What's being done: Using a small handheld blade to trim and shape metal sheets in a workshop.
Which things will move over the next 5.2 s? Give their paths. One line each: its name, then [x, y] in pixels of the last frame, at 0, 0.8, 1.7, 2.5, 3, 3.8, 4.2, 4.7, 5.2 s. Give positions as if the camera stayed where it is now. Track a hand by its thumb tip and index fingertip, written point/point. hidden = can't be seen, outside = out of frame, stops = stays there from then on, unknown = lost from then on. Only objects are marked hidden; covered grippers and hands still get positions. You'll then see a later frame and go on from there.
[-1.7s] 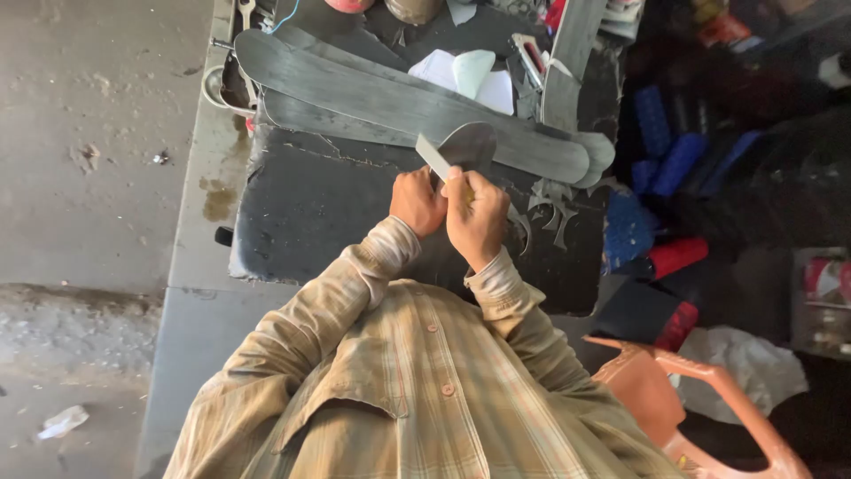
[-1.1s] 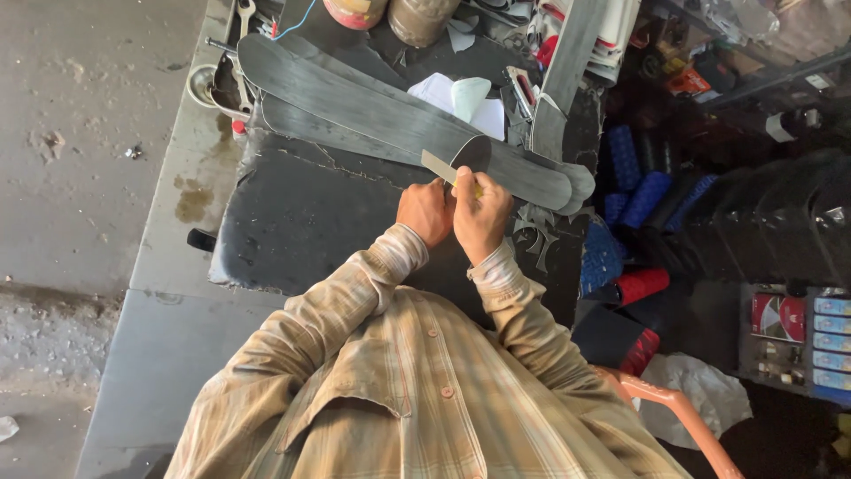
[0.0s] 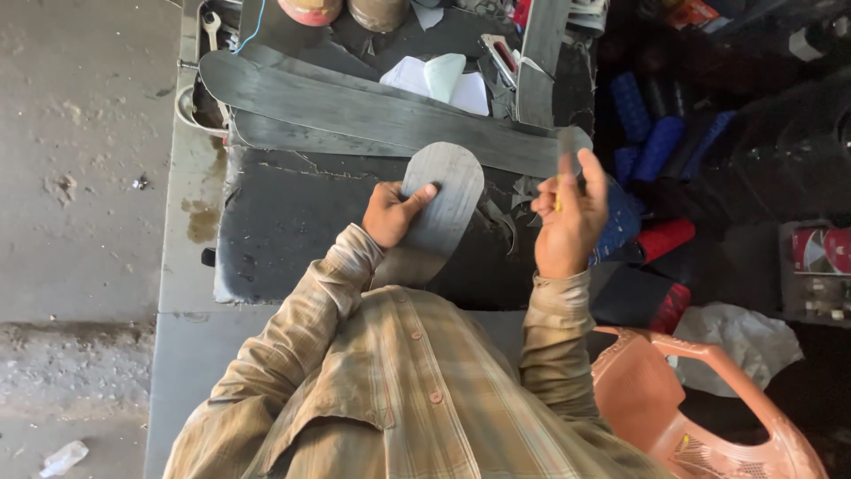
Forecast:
long grey sheet strip with rounded end: [433, 217] [578, 189] hidden [297, 268] [281, 245] [308, 257] [309, 256] [298, 248] [293, 232]
small blade with yellow grip: [564, 166] hidden [537, 257] [483, 240] [417, 232] hidden hidden hidden hidden
left hand: [432, 189]/[428, 207] [357, 268]/[351, 251] unknown
right hand: [567, 174]/[572, 151] [729, 148]/[717, 140] [510, 271]/[525, 254] [476, 246]/[480, 238] [423, 235]/[425, 233] [407, 233]/[390, 221] [408, 233]/[391, 221] [415, 241]/[399, 229] [412, 248]/[408, 231]

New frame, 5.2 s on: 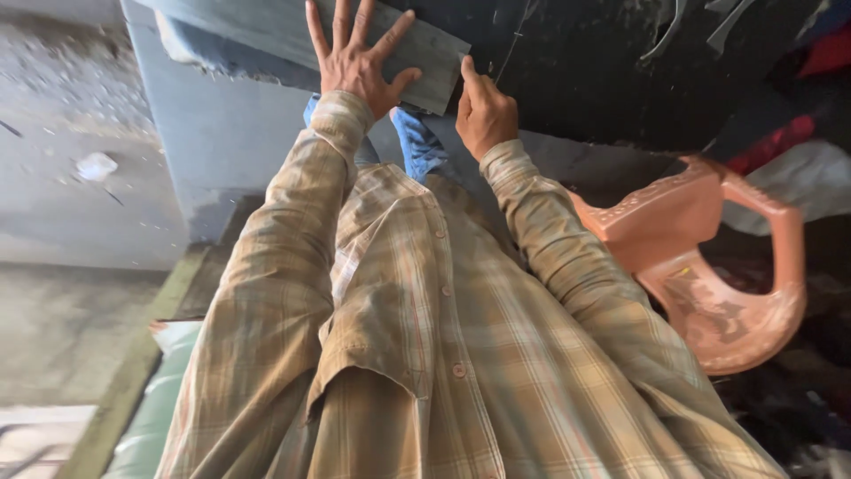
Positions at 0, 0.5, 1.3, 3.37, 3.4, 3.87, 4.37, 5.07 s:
long grey sheet strip with rounded end: [273, 24] outside outside hidden hidden hidden outside outside
small blade with yellow grip: hidden hidden hidden hidden hidden hidden [479, 61] [463, 72]
left hand: [418, 75]/[412, 13] [393, 74]/[391, 6] [383, 79]/[376, 11] unknown
right hand: [465, 85]/[465, 56] [428, 97]/[439, 70] [389, 117]/[411, 100] [474, 56]/[477, 69] [474, 56]/[477, 69] [480, 61]/[479, 65] [478, 67]/[487, 55] [464, 80]/[466, 85]

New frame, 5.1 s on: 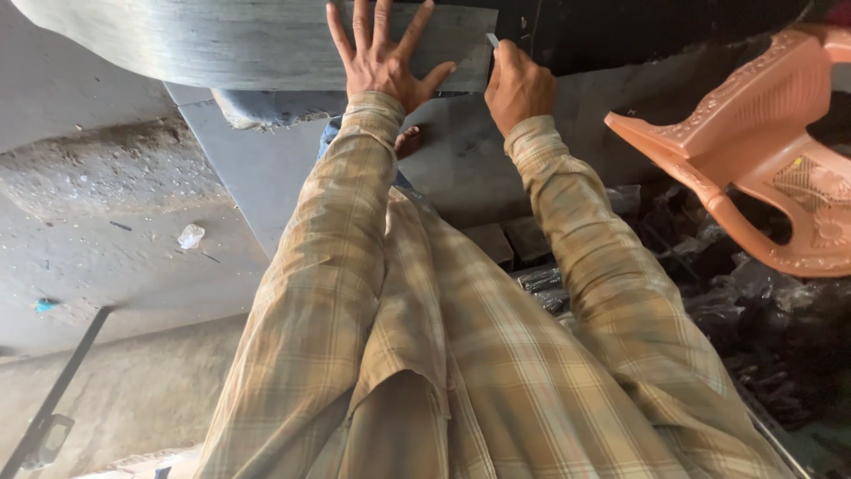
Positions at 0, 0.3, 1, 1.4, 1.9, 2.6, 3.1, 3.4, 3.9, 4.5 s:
long grey sheet strip with rounded end: [259, 44] [247, 48] [256, 100] [241, 182] [297, 205] [334, 184] [335, 140] [339, 137] [337, 138] [345, 145]
small blade with yellow grip: [493, 43] [488, 51] [471, 71] stops
left hand: [451, 68]/[429, 0] [447, 70]/[424, 3] [431, 108]/[418, 72] [427, 188]/[428, 171] [489, 216]/[493, 195] [582, 142]/[615, 102] [583, 120]/[598, 101] [593, 122]/[603, 106] [606, 137]/[588, 128] [616, 204]/[596, 194]
right hand: [496, 50]/[500, 55] [488, 60]/[491, 64] [475, 80]/[463, 83] [458, 178]/[481, 159] [490, 224]/[536, 173] [587, 151]/[627, 105] [595, 128]/[614, 107] [606, 127]/[621, 110] [631, 111]/[615, 116] [613, 155]/[609, 167]

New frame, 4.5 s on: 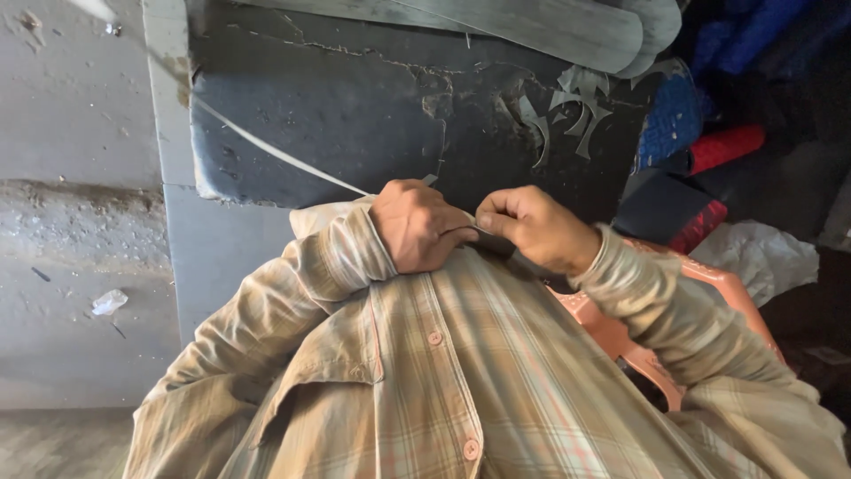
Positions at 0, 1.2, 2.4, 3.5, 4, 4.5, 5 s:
long grey sheet strip with rounded end: [299, 165] [291, 176] [267, 195] [272, 195] [276, 195] [286, 194] [257, 171]
left hand: [472, 240]/[461, 234] [469, 179]/[456, 165] [479, 165]/[459, 154] [480, 153]/[450, 149] [478, 170]/[463, 153] [470, 150]/[454, 159] [422, 150]/[405, 151]
right hand: [479, 224]/[478, 237] [490, 183]/[491, 171] [497, 171]/[494, 168] [506, 172]/[497, 165] [481, 153]/[490, 147] [476, 163]/[483, 161] [476, 162]/[479, 172]

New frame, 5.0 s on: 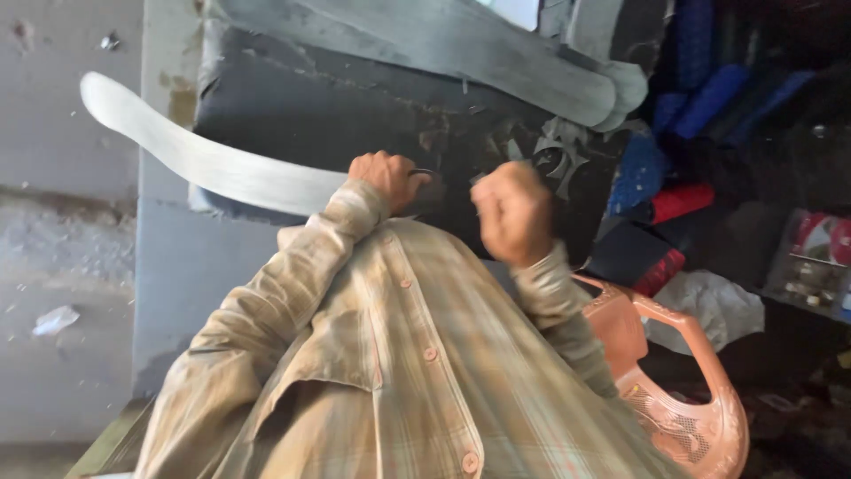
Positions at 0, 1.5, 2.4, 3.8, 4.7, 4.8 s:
long grey sheet strip with rounded end: [266, 182] [337, 207] [337, 196] [337, 196] [374, 199] [383, 205]
small grey triangular offcut: hidden hidden hidden [537, 207] [484, 161] [486, 153]
left hand: [425, 174]/[409, 175] [505, 204]/[495, 194] [504, 181]/[491, 178] [497, 217]/[496, 216] [509, 205]/[520, 211] [536, 173]/[526, 177]
right hand: [480, 183]/[482, 193] [524, 226]/[554, 197] [505, 185]/[550, 161] [514, 188]/[502, 213] [475, 158]/[467, 178] [479, 162]/[471, 177]

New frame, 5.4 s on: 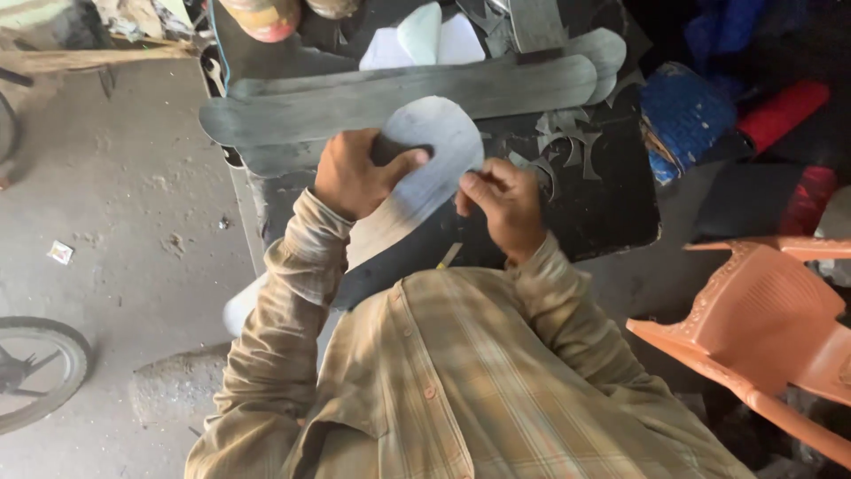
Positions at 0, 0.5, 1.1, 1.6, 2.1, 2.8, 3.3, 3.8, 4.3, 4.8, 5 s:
long grey sheet strip with rounded end: [379, 226] [353, 274] [381, 263] [403, 255] [410, 273] [396, 323] [394, 334] [391, 364] [394, 357] [395, 369] [398, 367]
small blade with yellow grip: [449, 255] [456, 252] [456, 227] [469, 206] [456, 206] [540, 231] [506, 281] [466, 217] hidden hidden hidden
small grey triangular offcut: [456, 161] [466, 133] stops
left hand: [428, 159]/[393, 155] [335, 183]/[340, 199] [376, 186]/[365, 214] [412, 186]/[411, 194] [420, 188]/[431, 197] [449, 267]/[402, 263] [449, 275]/[409, 280] [467, 320]/[448, 298] [462, 316]/[426, 291] [466, 328]/[423, 306] [468, 329]/[423, 305]
right hand: [474, 167]/[472, 179] [447, 254]/[473, 255] [466, 235]/[467, 240] [493, 200]/[486, 212] [495, 191]/[469, 194] [559, 207]/[559, 239] [517, 260]/[493, 277] [484, 213]/[493, 241] [524, 298]/[537, 322] [518, 261]/[535, 292] [522, 298]/[537, 321]

